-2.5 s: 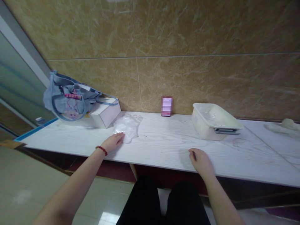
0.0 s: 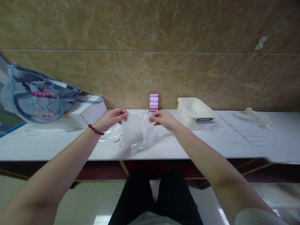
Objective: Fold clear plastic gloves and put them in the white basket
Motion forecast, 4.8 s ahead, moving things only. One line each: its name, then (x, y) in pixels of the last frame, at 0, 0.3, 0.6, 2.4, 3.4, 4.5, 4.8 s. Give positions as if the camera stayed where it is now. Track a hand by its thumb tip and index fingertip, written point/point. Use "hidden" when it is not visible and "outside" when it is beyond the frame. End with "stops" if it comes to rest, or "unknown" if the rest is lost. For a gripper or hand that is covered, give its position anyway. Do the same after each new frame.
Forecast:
clear plastic glove: (137, 130) (138, 131) (140, 132) (153, 109) (161, 119) (157, 126) (158, 124)
left hand: (129, 116)/(128, 116) (131, 123)/(129, 119) (130, 123)/(130, 121) (149, 103)/(149, 98) (151, 127)/(152, 128) unknown
right hand: (148, 118)/(151, 119) (149, 119)/(153, 119) (148, 121)/(155, 121) (160, 96)/(162, 96) (167, 130)/(166, 130) (162, 127)/(157, 128) (159, 129)/(153, 130)

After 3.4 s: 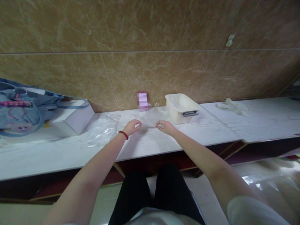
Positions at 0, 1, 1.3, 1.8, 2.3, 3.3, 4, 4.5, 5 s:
clear plastic glove: (149, 117) (146, 124) (148, 124) (150, 124) (151, 125) (151, 127) stops
right hand: (157, 127)/(156, 127) (152, 124)/(148, 126) (150, 126)/(144, 128) (150, 129)/(144, 130) (150, 128)/(143, 128) (152, 119)/(149, 118) (153, 124)/(149, 126) (159, 119)/(156, 120) (163, 118)/(162, 119)

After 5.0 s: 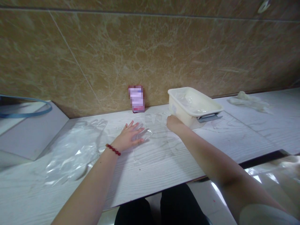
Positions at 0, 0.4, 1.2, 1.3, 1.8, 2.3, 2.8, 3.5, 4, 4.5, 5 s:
clear plastic glove: (153, 137) (153, 138) (153, 138) (153, 138) (153, 139) (154, 138) (153, 139) (153, 139) (153, 139) (153, 128) (149, 119)
left hand: (144, 140)/(145, 129) (144, 140)/(145, 130) (144, 138)/(145, 130) (144, 138)/(145, 130) (145, 138)/(146, 130) (154, 141)/(154, 131) (153, 139)/(153, 131) (134, 156)/(137, 154) (145, 174)/(147, 157) (144, 131)/(142, 132) (140, 118)/(134, 114)
right hand: (167, 123)/(165, 123) (161, 118)/(162, 118) (163, 121)/(162, 122) (163, 122)/(161, 122) (163, 125)/(160, 126) (166, 129)/(160, 129) (165, 135)/(161, 134) (179, 160)/(172, 152) (172, 153)/(168, 153) (164, 132)/(165, 127) (160, 118)/(161, 120)

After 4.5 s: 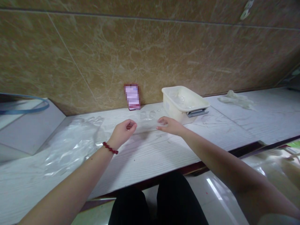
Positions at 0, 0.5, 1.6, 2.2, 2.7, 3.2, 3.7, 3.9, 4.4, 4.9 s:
clear plastic glove: (147, 123) (144, 116) (144, 117) (144, 118) (142, 119) (140, 119) stops
left hand: (138, 125)/(136, 127) (135, 114)/(129, 111) (132, 117)/(132, 113) (141, 118)/(140, 112) (140, 120)/(137, 114) (131, 116)/(131, 111) (133, 113)/(130, 112) (133, 114)/(129, 113) (133, 114)/(134, 110) (130, 115)/(135, 113)
right hand: (157, 127)/(158, 122) (154, 115)/(155, 116) (153, 114)/(155, 112) (148, 113)/(148, 111) (145, 119)/(146, 112) unknown

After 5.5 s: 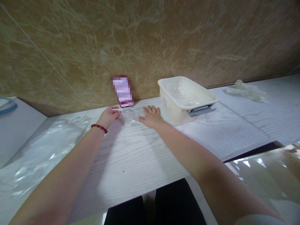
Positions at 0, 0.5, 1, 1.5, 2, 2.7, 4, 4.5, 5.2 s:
clear plastic glove: (132, 116) (133, 117) (133, 117) (134, 117) (139, 116) (140, 122) (128, 122) (126, 122) (119, 118)

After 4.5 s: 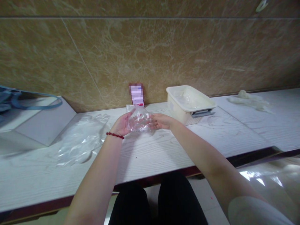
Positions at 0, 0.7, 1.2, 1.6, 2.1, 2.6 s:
left hand: (132, 113)/(137, 109) (129, 111)/(133, 105) (134, 120)/(138, 108) (132, 119)/(135, 114) (130, 113)/(133, 113) (133, 118)/(135, 114)
right hand: (148, 116)/(147, 119) (146, 119)/(147, 122) (148, 115)/(147, 115) (151, 114)/(150, 114) (153, 115)/(152, 113) (149, 121)/(146, 113)

